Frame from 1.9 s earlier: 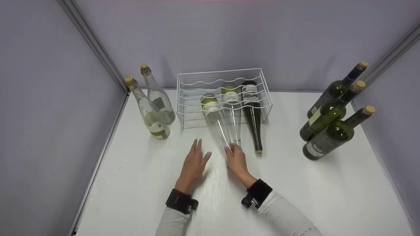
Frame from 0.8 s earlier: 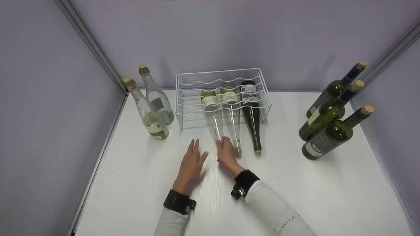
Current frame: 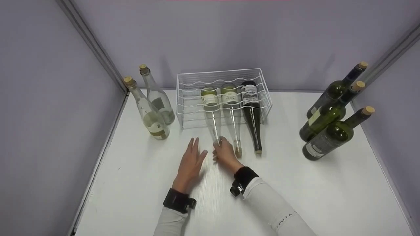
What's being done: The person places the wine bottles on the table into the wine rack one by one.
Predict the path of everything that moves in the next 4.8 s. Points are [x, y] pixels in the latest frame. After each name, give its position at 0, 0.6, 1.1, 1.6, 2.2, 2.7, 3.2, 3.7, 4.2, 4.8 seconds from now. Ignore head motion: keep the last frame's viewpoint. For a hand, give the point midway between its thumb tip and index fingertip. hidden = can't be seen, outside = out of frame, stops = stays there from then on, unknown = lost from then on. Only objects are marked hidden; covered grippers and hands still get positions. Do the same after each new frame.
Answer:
left hand: [200, 144] [200, 143] [200, 144] [200, 144] [199, 143] [199, 143] [203, 143] [209, 143] [220, 143] [224, 144]
right hand: [215, 139] [214, 140] [213, 139] [213, 140] [212, 140] [214, 140] [220, 139] [240, 140] [266, 138] [317, 144]

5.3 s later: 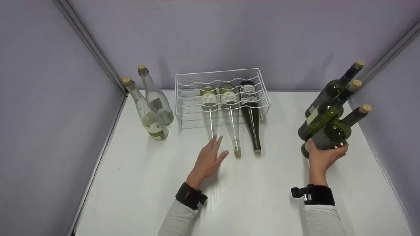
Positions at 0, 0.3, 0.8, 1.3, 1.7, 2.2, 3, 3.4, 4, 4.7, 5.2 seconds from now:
green wine bottle with cream and gray labels: [332, 134] [332, 134] [332, 135] [322, 133] [310, 130] [294, 128] [269, 138] [260, 142] [257, 144] [254, 144] [241, 139]
left hand: [223, 144] [223, 143] [224, 141] [222, 141] [223, 139] [223, 136] [228, 132] [236, 146] [235, 156] [232, 157] [221, 158]
right hand: [328, 139] [324, 138] [321, 138] [315, 137] [308, 135] [296, 135] [278, 139] [272, 140] [262, 140] [259, 141] [259, 139]

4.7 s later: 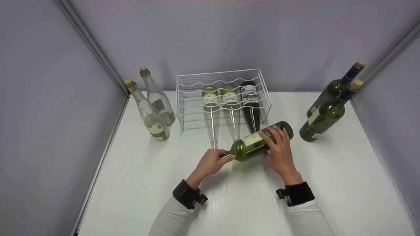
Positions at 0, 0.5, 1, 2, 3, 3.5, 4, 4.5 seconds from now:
green wine bottle with cream and gray labels: [255, 144] [241, 140] [229, 141] [200, 142] [187, 146] [188, 141] [190, 133] [191, 125]
left hand: [233, 158] [222, 158] [210, 164] [187, 167] [178, 172] [182, 167] [188, 159] [194, 149]
right hand: [260, 142] [260, 139] [256, 140] [241, 140] [234, 141] [233, 143] [232, 143] [230, 144]

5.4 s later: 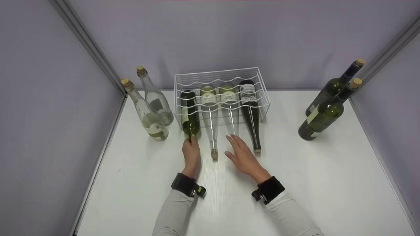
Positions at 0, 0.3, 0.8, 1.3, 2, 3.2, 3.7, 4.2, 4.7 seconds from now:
left hand: [194, 138] [193, 136] [191, 137] [190, 136] [189, 134] [190, 135] [196, 135] [209, 137] [224, 139]
right hand: [225, 144] [224, 144] [222, 145] [219, 147] [214, 149] [222, 148] [238, 146] [255, 140] [282, 137]

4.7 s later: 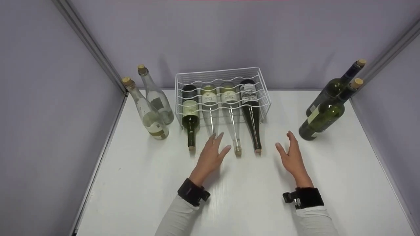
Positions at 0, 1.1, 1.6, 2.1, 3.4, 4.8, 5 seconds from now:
green wine bottle with dark neck foil: [326, 115] [326, 115] [326, 115] [326, 114] [301, 118] [276, 137] [276, 137]
left hand: [225, 139] [240, 142] [246, 142] [247, 142] [242, 132] [248, 138] [250, 143]
right hand: [282, 137] [325, 126] [324, 120] [323, 118] [302, 123] [282, 136] [281, 136]

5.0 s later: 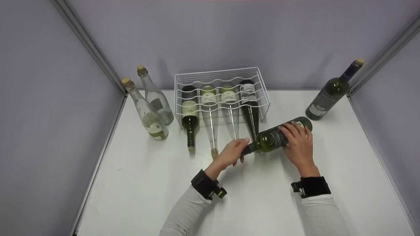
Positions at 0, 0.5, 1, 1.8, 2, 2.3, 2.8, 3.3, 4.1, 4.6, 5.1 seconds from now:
green wine bottle with dark neck foil: [276, 137] [274, 138] [273, 141] [267, 131] [261, 126] [251, 118] [233, 109] [217, 107] [197, 102] [188, 100] [187, 98]
left hand: [250, 143] [251, 154] [250, 158] [242, 153] [238, 149] [230, 144] [218, 140] [210, 138] [196, 130] [189, 125] [187, 122]
right hand: [281, 135] [279, 137] [278, 140] [273, 135] [269, 135] [258, 138] [248, 140] [236, 143] [228, 142] stops

